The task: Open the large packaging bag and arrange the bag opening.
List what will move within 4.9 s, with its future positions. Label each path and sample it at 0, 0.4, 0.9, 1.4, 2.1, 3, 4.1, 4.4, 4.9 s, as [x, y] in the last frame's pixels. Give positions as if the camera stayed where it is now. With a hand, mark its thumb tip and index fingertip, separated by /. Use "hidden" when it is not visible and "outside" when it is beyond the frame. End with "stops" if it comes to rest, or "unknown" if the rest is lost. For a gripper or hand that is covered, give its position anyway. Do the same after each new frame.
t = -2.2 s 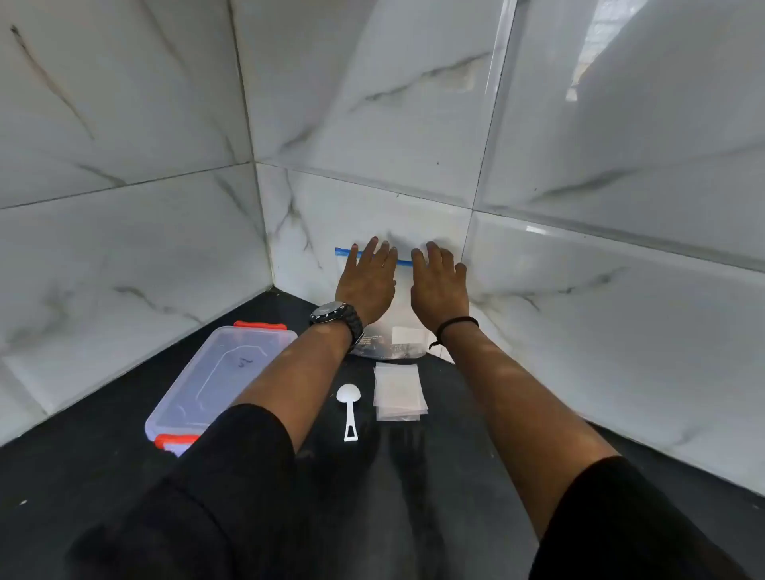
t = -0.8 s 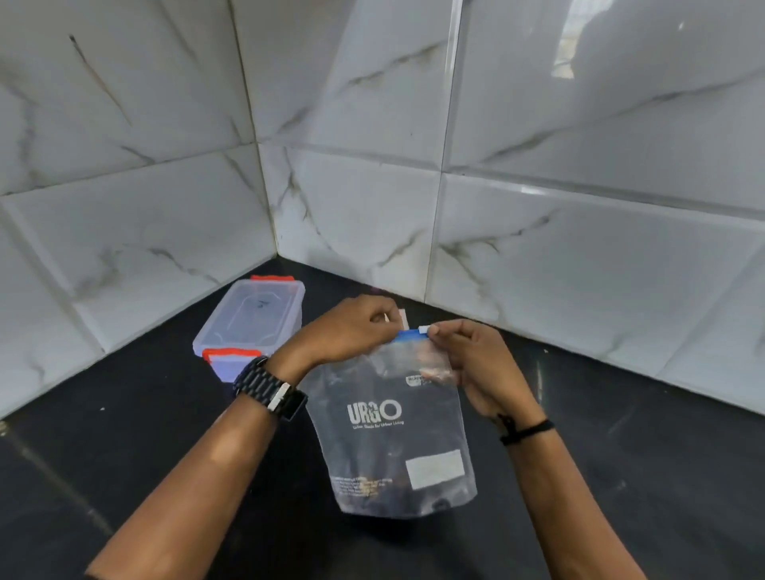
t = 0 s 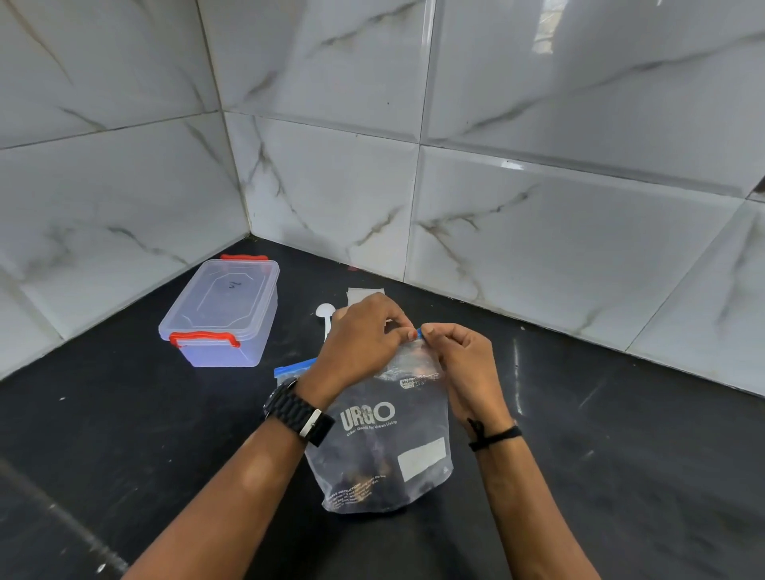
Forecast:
large clear zip bag with blue seal: [380, 431] [386, 418] [391, 413] [391, 409] [385, 377] [389, 392] stops
left hand: [415, 325]/[414, 332] [374, 325]/[371, 334] [334, 325]/[337, 331] [325, 314]/[329, 319] [367, 290]/[352, 278] [384, 374]/[380, 332] [367, 340]/[393, 341] [357, 349]/[381, 349] [363, 323]/[382, 332]
right hand: [423, 328]/[417, 330] [443, 322]/[439, 325] [453, 323]/[447, 325] [439, 326]/[440, 318] [382, 326]/[380, 327] [387, 364]/[390, 346] [403, 354]/[382, 354] [416, 344]/[396, 346] [419, 326]/[406, 356]

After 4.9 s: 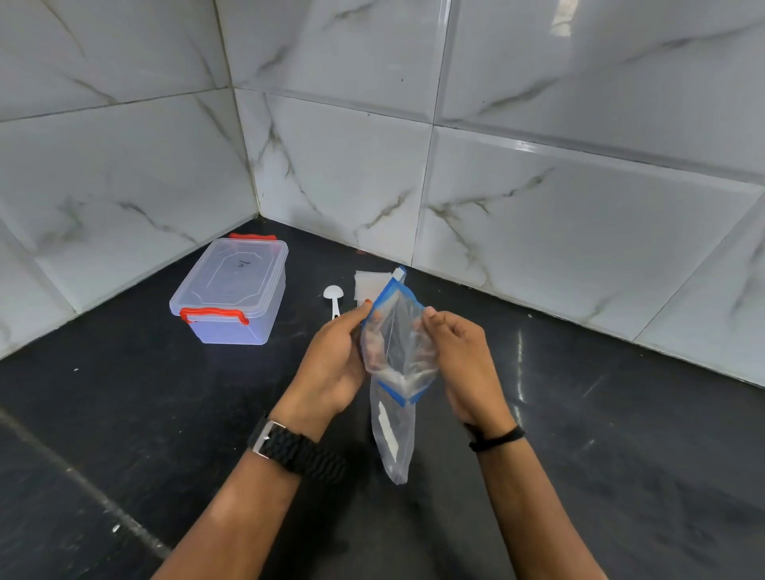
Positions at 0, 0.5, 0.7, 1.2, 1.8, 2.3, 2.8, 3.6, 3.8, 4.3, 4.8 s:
large clear zip bag with blue seal: [397, 371] [411, 386] [407, 385] [394, 386] [395, 394] [393, 397] [398, 391] [407, 387] stops
left hand: [371, 303]/[390, 311] [383, 302]/[399, 312] [387, 301]/[402, 309] [384, 297]/[378, 312] [370, 303]/[362, 313] [373, 335]/[390, 327] [363, 366]/[388, 322] [399, 388]/[400, 370] [403, 393]/[398, 355] [397, 394]/[383, 358] [384, 400]/[381, 379]
right hand: [427, 307]/[413, 336] [422, 316]/[411, 301] [391, 310]/[394, 297] [427, 304]/[415, 323] [414, 309]/[431, 308] [426, 340]/[411, 336] [421, 340]/[406, 330] [415, 368]/[404, 364] [417, 388]/[404, 361] [427, 380]/[425, 352] [433, 388]/[424, 381]

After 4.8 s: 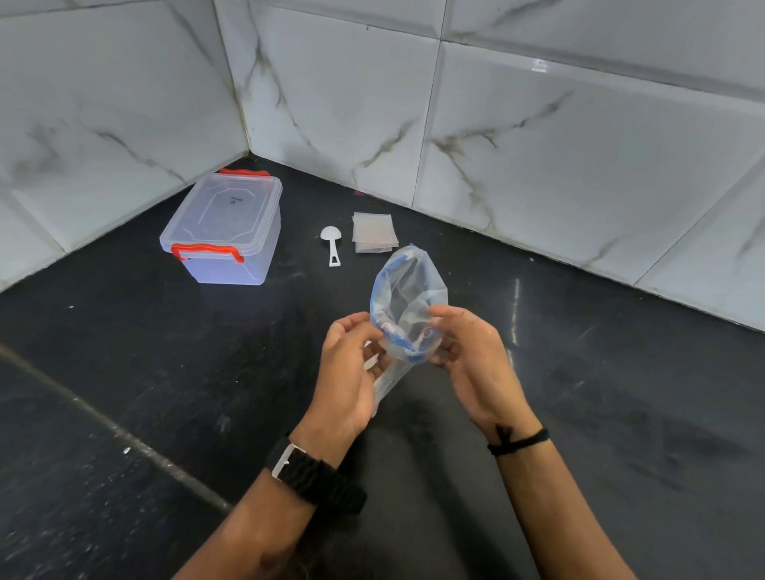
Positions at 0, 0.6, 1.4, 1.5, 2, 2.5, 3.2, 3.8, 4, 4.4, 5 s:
large clear zip bag with blue seal: [404, 325] [400, 323] [409, 339] [408, 341] [398, 344] [393, 356] [405, 363] [404, 368] [410, 365] [405, 349] [406, 351]
left hand: [383, 334]/[380, 314] [380, 353]/[394, 323] [398, 303]/[411, 321] [389, 307]/[407, 317] [366, 280]/[374, 295] [380, 270]/[386, 302] [393, 288]/[365, 276] [386, 317]/[395, 285] [378, 323]/[400, 298] [387, 316]/[401, 295] [388, 345]/[395, 315]
right hand: [433, 322]/[423, 315] [423, 350]/[426, 327] [443, 299]/[412, 313] [441, 299]/[408, 313] [437, 281]/[429, 297] [395, 285]/[409, 289] [403, 292]/[425, 267] [436, 305]/[408, 291] [451, 313]/[410, 299] [431, 306]/[423, 294] [421, 326]/[424, 294]

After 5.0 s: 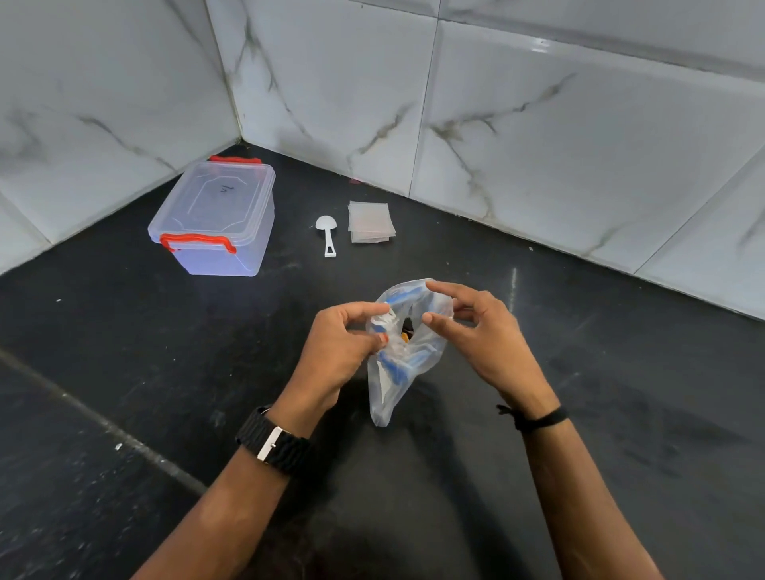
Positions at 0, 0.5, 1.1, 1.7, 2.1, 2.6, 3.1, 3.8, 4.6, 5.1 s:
large clear zip bag with blue seal: [404, 343] [404, 345] [399, 332] [394, 339] [396, 344] [393, 342] [398, 340] [402, 354] [403, 354] [400, 365]
left hand: [386, 337]/[393, 306] [395, 341]/[392, 299] [385, 348]/[382, 303] [369, 361]/[362, 315] [375, 326]/[372, 325] [381, 345]/[387, 314] [397, 357]/[393, 298] [381, 347]/[386, 339] [371, 308]/[400, 324] [373, 343]/[397, 341]
right hand: [419, 317]/[422, 284] [420, 319]/[416, 312] [428, 326]/[421, 294] [418, 342]/[420, 312] [424, 320]/[424, 321] [420, 342]/[411, 327] [422, 348]/[411, 313] [419, 339]/[424, 334] [428, 309]/[403, 329] [412, 340]/[405, 330]

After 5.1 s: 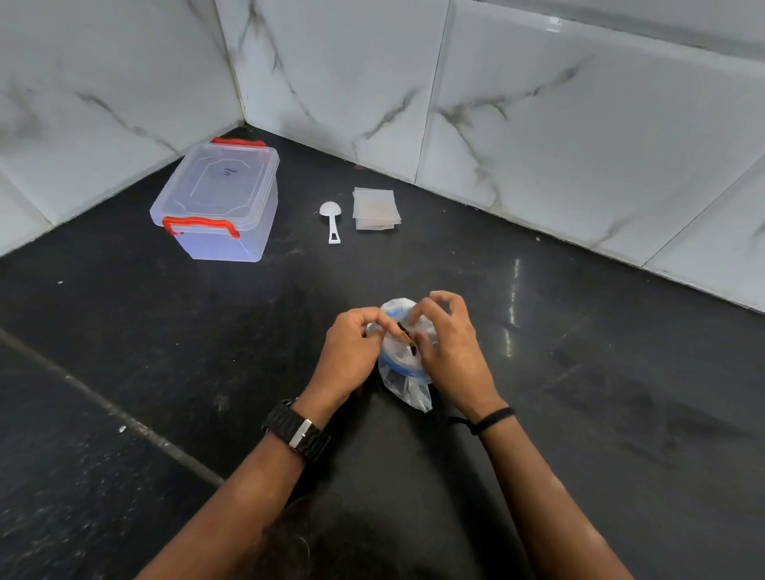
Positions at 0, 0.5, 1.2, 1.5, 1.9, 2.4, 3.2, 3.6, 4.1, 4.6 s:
large clear zip bag with blue seal: [404, 354] [404, 346] [401, 328] [400, 320] [405, 324] [407, 339] [399, 346] [404, 352] [401, 335] [402, 340]
left hand: [377, 332]/[402, 330] [393, 319]/[402, 290] [415, 340]/[393, 297] [398, 350]/[384, 287] [391, 356]/[392, 298] [385, 350]/[392, 337] [374, 308]/[399, 326] [396, 309]/[389, 335] [400, 298]/[386, 304] [392, 338]/[396, 299]
right hand: [417, 329]/[410, 319] [414, 325]/[404, 294] [428, 327]/[414, 314] [415, 332]/[413, 311] [440, 350]/[419, 322] [431, 361]/[425, 335] [425, 313]/[402, 332] [414, 305]/[413, 332] [402, 302]/[405, 306] [426, 335]/[404, 309]

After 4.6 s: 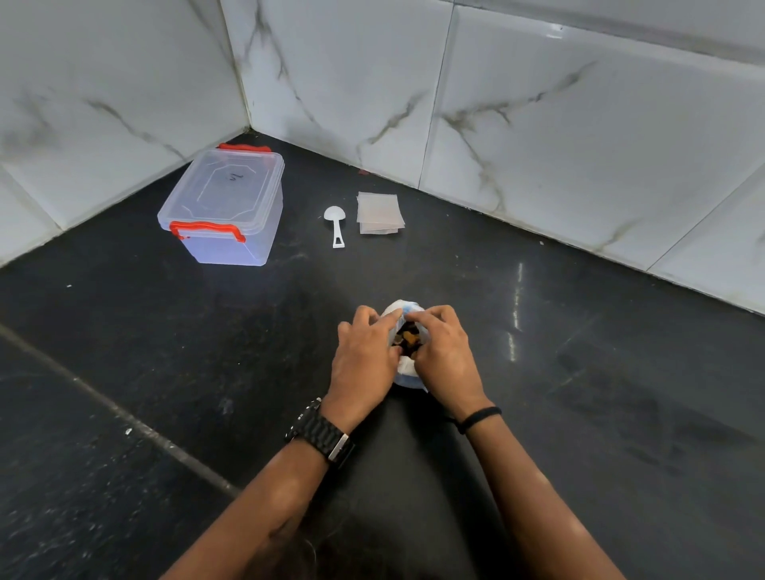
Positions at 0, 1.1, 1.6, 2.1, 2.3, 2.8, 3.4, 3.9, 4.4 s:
large clear zip bag with blue seal: [406, 343] [411, 336] [408, 343] [411, 343] [413, 341] [410, 340] [408, 336] [410, 323] [432, 260]
left hand: [396, 341]/[400, 302] [408, 368]/[394, 307] [381, 365]/[388, 327] [398, 305]/[389, 320] [393, 297]/[392, 333] [400, 318]/[391, 308] [408, 337]/[401, 296] [414, 340]/[404, 283] [429, 278]/[423, 222]
right hand: [430, 339]/[408, 312] [424, 346]/[422, 298] [435, 357]/[430, 327] [430, 304]/[423, 315] [435, 297]/[429, 322] [422, 320]/[419, 305] [421, 329]/[407, 302] [408, 343]/[408, 282] [440, 275]/[429, 220]

